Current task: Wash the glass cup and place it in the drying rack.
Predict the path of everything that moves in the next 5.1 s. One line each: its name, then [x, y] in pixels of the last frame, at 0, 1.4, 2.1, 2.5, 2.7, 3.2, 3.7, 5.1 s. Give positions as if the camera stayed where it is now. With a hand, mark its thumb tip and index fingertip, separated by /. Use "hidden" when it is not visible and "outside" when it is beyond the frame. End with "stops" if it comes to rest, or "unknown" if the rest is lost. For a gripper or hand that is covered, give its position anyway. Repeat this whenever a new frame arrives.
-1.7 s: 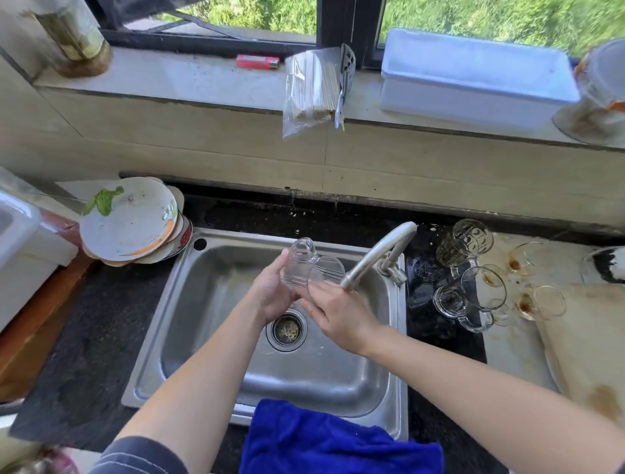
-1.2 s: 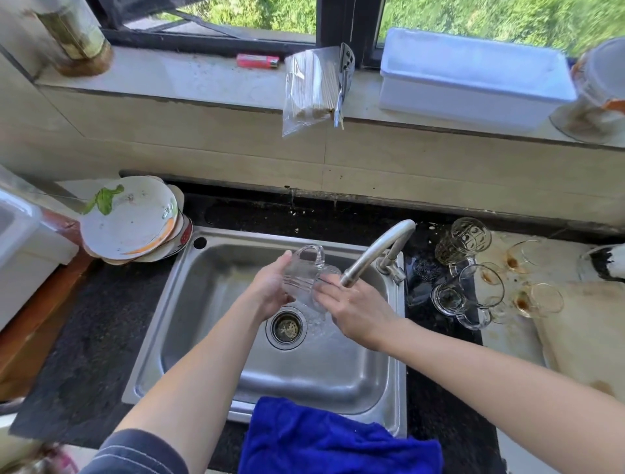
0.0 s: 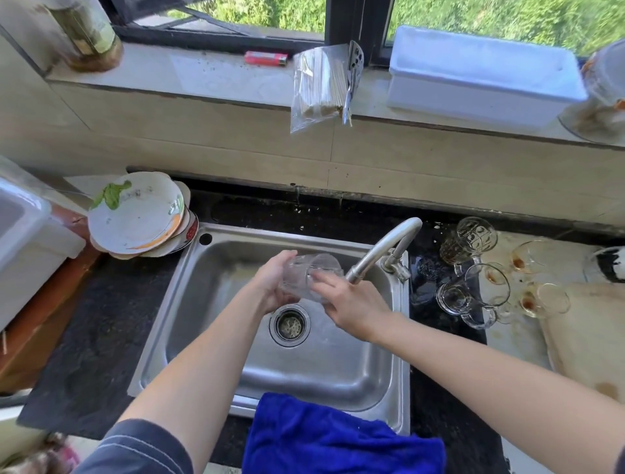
ribbed clear glass mug: [311, 276] [299, 284] [325, 283] [328, 286] [329, 288] [324, 291] [332, 292] [354, 293]
left hand: [298, 253]/[309, 265] [291, 276]/[304, 289] [317, 252]/[311, 247] [329, 245]/[326, 266] [318, 247]/[317, 267] [316, 255]/[314, 269] [325, 254]/[322, 266] [341, 261]/[339, 278]
right hand: [324, 299]/[308, 280] [334, 301]/[322, 279] [353, 285]/[344, 287] [355, 274]/[346, 280] [342, 261]/[344, 271] [336, 277]/[338, 288] [357, 273]/[348, 282] [350, 276]/[343, 285]

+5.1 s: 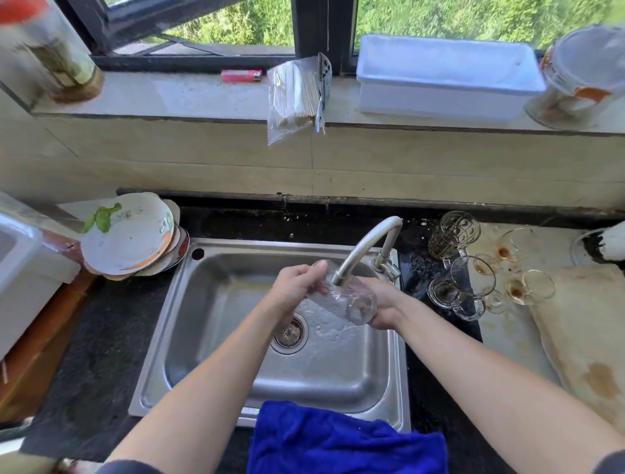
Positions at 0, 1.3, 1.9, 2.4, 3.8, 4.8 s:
ribbed clear glass mug: [343, 294] [332, 299] [327, 296] [322, 299] [328, 292] [335, 302]
left hand: [327, 263]/[327, 281] [307, 293]/[304, 310] [316, 282]/[302, 302] [300, 290]/[299, 306] [299, 302]/[311, 306] [330, 273]/[341, 282]
right hand: [338, 278]/[333, 287] [344, 256]/[335, 260] [321, 261]/[325, 266] [311, 266]/[319, 261] [349, 291]/[346, 279] [352, 303]/[333, 313]

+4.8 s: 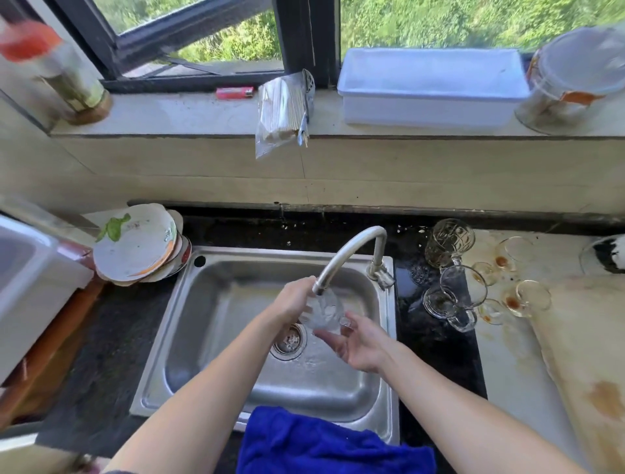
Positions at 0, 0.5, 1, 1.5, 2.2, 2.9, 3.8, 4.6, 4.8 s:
ribbed clear glass mug: [322, 310] [338, 313] [510, 394] hidden hidden hidden hidden hidden hidden
left hand: [316, 281]/[328, 290] [317, 310]/[322, 321] [440, 358]/[419, 367] unknown
right hand: [341, 311]/[322, 321] [337, 328]/[349, 346] [504, 422]/[508, 437] unknown

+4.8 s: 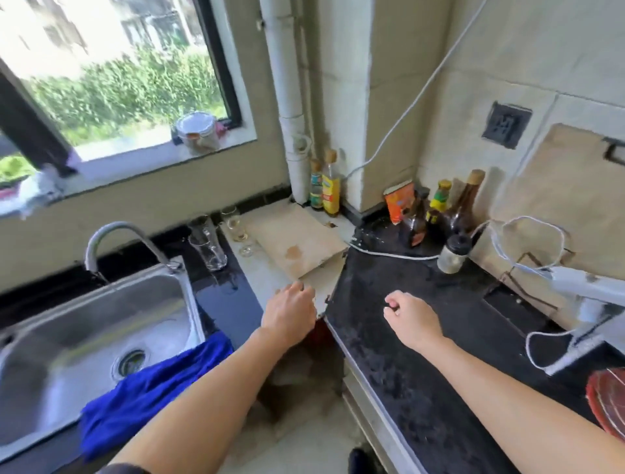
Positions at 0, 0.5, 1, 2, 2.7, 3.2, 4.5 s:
smooth clear glass mug with round handle: [209, 249] [209, 249] [206, 245] [120, 320] [111, 308] [110, 301] [102, 298]
left hand: [314, 296]/[314, 291] [196, 304]/[197, 307] [138, 312]/[143, 312] [101, 329]/[124, 332] [103, 307]/[113, 306] [98, 303]/[110, 304] [88, 298]/[104, 297]
right hand: [388, 306]/[386, 299] [246, 271]/[247, 268] [207, 237]/[216, 249] [123, 304]/[118, 313] [116, 290]/[121, 291] [117, 287]/[120, 283] [113, 286]/[115, 287]

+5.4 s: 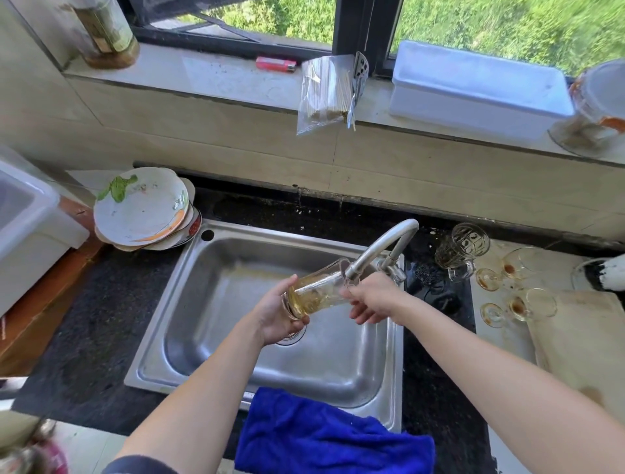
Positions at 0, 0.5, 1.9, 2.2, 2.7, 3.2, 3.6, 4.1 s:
smooth clear glass mug with round handle: [318, 290] [327, 296] [334, 274] [330, 274] [325, 271] [328, 275] [325, 280] [318, 279]
left hand: [302, 278]/[314, 293] [315, 275]/[307, 280] [324, 246]/[330, 263] [320, 248]/[321, 257] [315, 248]/[313, 256] [321, 251]/[321, 263] [322, 255]/[321, 266] [313, 257]/[322, 267]
right hand: [339, 290]/[351, 303] [342, 294]/[334, 301] [358, 277]/[356, 273] [357, 305]/[348, 283] [348, 309]/[335, 277] [349, 302]/[331, 279] [352, 315]/[334, 300] [322, 301]/[330, 303]

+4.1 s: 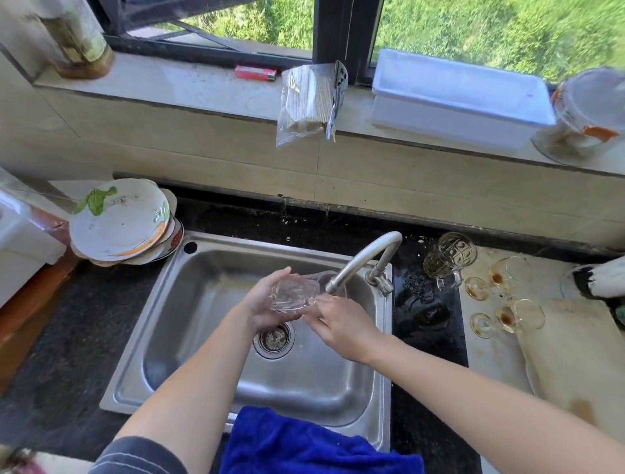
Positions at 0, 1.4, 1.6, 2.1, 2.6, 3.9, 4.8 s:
smooth clear glass mug with round handle: [302, 294] [297, 289] [288, 292] [280, 298] [281, 297] [288, 306] [282, 308]
left hand: [296, 271]/[307, 281] [287, 272]/[294, 276] [276, 271]/[283, 277] [271, 277]/[277, 284] [264, 268]/[271, 279] [272, 278]/[279, 290] [267, 296]/[278, 307]
right hand: [305, 318]/[314, 319] [302, 321]/[291, 302] [317, 321]/[300, 309] [319, 333]/[294, 317] [286, 333]/[278, 318] [303, 338]/[283, 315] [322, 313]/[306, 295]

